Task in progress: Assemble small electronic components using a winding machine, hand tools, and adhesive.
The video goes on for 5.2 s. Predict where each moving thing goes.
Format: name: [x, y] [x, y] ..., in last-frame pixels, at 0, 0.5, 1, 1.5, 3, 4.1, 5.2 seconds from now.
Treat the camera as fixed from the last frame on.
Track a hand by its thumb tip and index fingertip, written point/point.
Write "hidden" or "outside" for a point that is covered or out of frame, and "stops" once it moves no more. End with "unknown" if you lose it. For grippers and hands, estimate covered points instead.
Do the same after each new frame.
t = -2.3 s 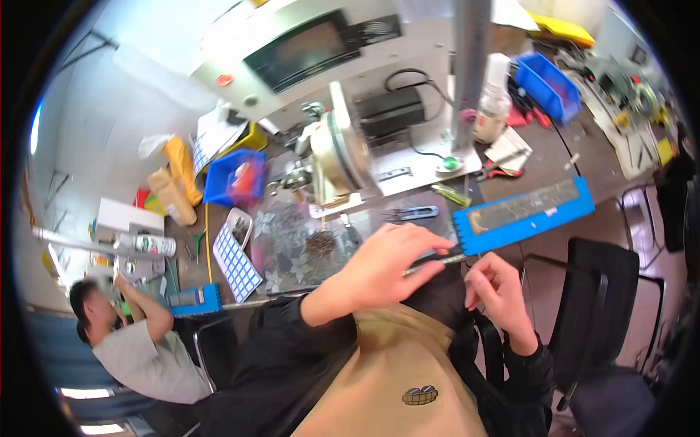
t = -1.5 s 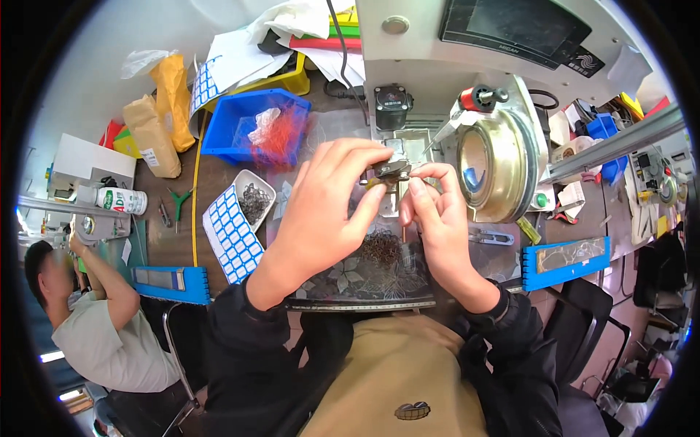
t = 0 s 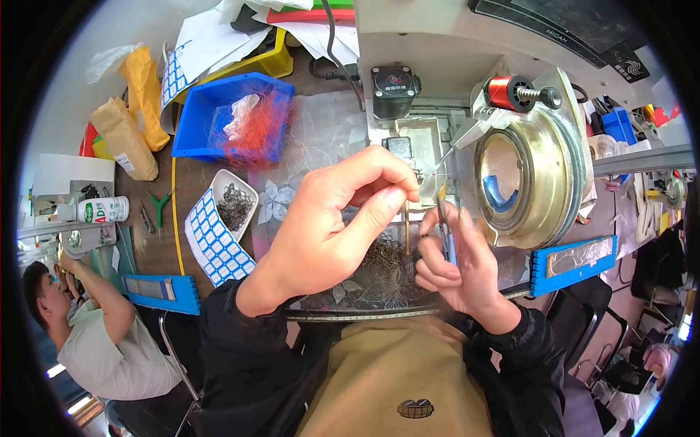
blue thread snips: [446, 232] [439, 219] [438, 223] [439, 218] [470, 282] [496, 258] [496, 258]
left hand: [401, 195]/[409, 194] [401, 201]/[409, 200] [403, 206]/[411, 204] [401, 205]/[409, 203] [246, 155]/[243, 122] [366, 196]/[368, 158] [352, 183]/[334, 170]
right hand: [457, 212]/[426, 229] [453, 202]/[416, 243] [454, 205]/[419, 251] [447, 197]/[430, 240] [454, 294]/[449, 274] [395, 186]/[402, 175] [586, 206]/[594, 197]

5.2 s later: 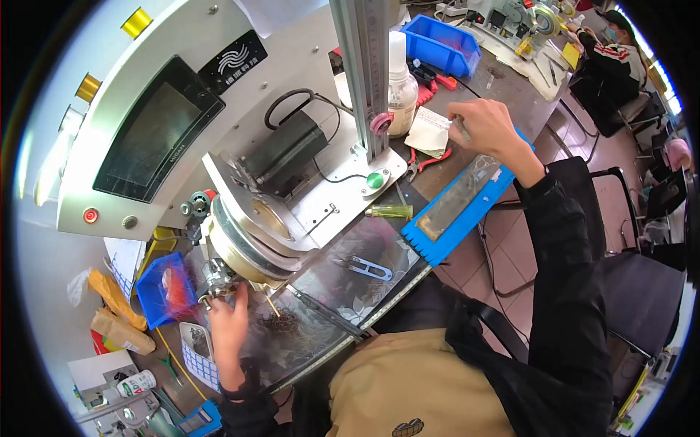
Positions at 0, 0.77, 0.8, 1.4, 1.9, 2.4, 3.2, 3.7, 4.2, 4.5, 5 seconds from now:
small white notepad: [429, 131] [429, 126] [430, 126] [427, 261] [387, 348] [318, 359] [327, 342] [310, 335] [317, 333] [313, 329] [314, 327]
gray-green pen: [462, 128] [464, 157] [469, 155] [488, 282] [435, 368] [533, 310] [578, 293] [565, 310] [542, 281] [576, 290] [590, 305]
left hand: [241, 287]/[232, 284] [243, 283]/[231, 281] [242, 283]/[232, 282] [233, 331]/[228, 314] [370, 346]/[382, 349] [309, 374]/[321, 365] [317, 360]/[325, 354] [306, 352]/[313, 338] [312, 350]/[319, 337] [308, 347]/[315, 335] [309, 345]/[316, 332]
right hand: [451, 134]/[452, 120] [448, 144]/[449, 141] [451, 140]/[452, 137] [468, 271]/[463, 265] [424, 357]/[411, 362] [515, 308]/[515, 300] [563, 276]/[559, 282] [550, 321]/[562, 309] [542, 300]/[546, 280] [584, 292]/[584, 289] [593, 311]/[598, 308]

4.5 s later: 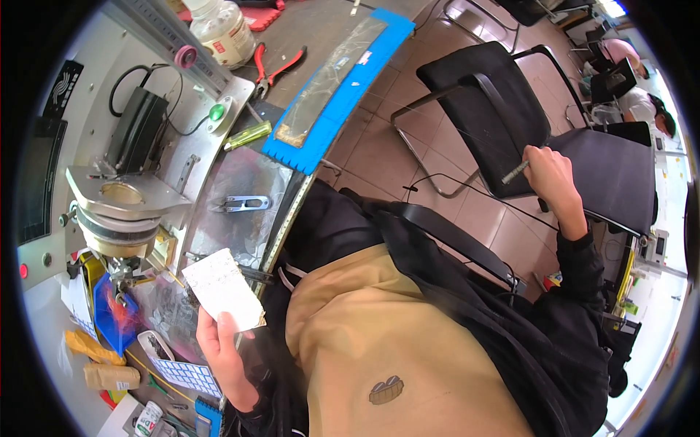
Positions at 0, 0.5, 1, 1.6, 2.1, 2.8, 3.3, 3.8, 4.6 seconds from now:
small white notepad: [224, 292] [223, 289] [263, 276] [270, 248] [270, 241] stops
gray-green pen: [521, 167] [546, 183] [394, 204] [286, 212] [299, 214] [307, 218] [308, 224] stops
left hand: [221, 312]/[226, 296] [219, 309]/[225, 293] [267, 308]/[269, 284] [276, 309]/[261, 291] [288, 279]/[281, 245] [288, 287]/[282, 246] stops
right hand: [531, 167]/[530, 164] [552, 190]/[556, 185] [356, 223]/[350, 210] [268, 228]/[278, 215] [275, 232]/[286, 216] [282, 244]/[287, 228] [281, 239]/[289, 228] stops

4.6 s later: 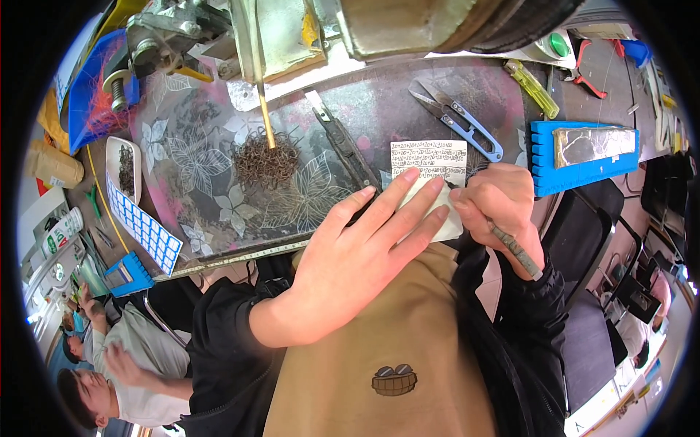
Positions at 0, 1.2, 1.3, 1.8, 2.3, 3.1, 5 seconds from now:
small white notepad: [429, 188] [429, 190] [429, 189] [430, 189] [438, 198] [606, 122] [597, 75]
gray-green pen: [498, 232] [495, 231] [496, 231] [511, 229] [539, 237] [631, 191] [600, 111]
left hand: [391, 245]/[436, 212] [384, 256]/[433, 209] [385, 256]/[433, 209] [398, 238]/[432, 207] [399, 229]/[421, 223] [351, 207]/[370, 201] [173, 87]/[143, 35]
right hand: [446, 198]/[471, 207] [447, 198]/[464, 198] [447, 197]/[467, 200] [457, 206]/[469, 195] [499, 189]/[484, 186] [607, 141]/[614, 143] [599, 106]/[600, 81]

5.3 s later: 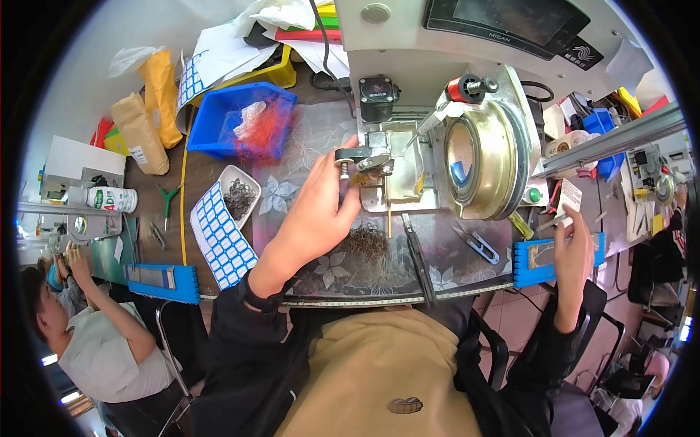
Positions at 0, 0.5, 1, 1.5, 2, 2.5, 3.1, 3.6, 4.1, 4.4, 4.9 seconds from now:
yellow clamp lever: [359, 180] [363, 182] [363, 182] [362, 183] [337, 176] stops
left hand: [357, 191]/[353, 139] [366, 189]/[370, 152] [366, 191]/[368, 152] [353, 187]/[364, 153] [385, 243]/[384, 227] [399, 224]/[394, 214] [394, 215]/[399, 209] [377, 219]/[383, 216] [406, 216]/[400, 210] [411, 215]/[403, 210] [402, 220]/[402, 210]
right hand: [563, 230]/[565, 210] [387, 204]/[388, 199] [401, 165]/[409, 160] [404, 169]/[413, 163] [407, 232]/[415, 225] [411, 216]/[418, 212] [469, 273]/[473, 270] [604, 137]/[613, 124] [610, 141]/[615, 133] [617, 141]/[618, 135] [678, 247]/[677, 214]

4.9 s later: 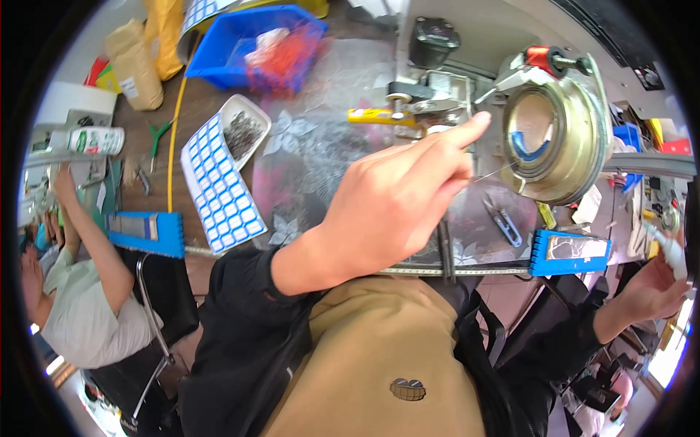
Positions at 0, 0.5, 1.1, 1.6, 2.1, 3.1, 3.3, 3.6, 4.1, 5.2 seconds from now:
white needle-tip glue bottle: [669, 251] [613, 229] [592, 234] [590, 235] [591, 238] [583, 236] [587, 240] [580, 248] [434, 222] [452, 241]
yellow-green lighter: [546, 214] [546, 214] [546, 214] [546, 214] [546, 214] [546, 214] [546, 214] [546, 214] [546, 214] [530, 252]
left hand: [451, 181]/[457, 169] [447, 182]/[455, 175] [450, 181]/[455, 175] [448, 181]/[453, 175] [451, 181]/[455, 174] [447, 180]/[452, 174] [448, 180]/[454, 173] [450, 182]/[454, 173] [454, 154]/[456, 149] [465, 153]/[464, 150]

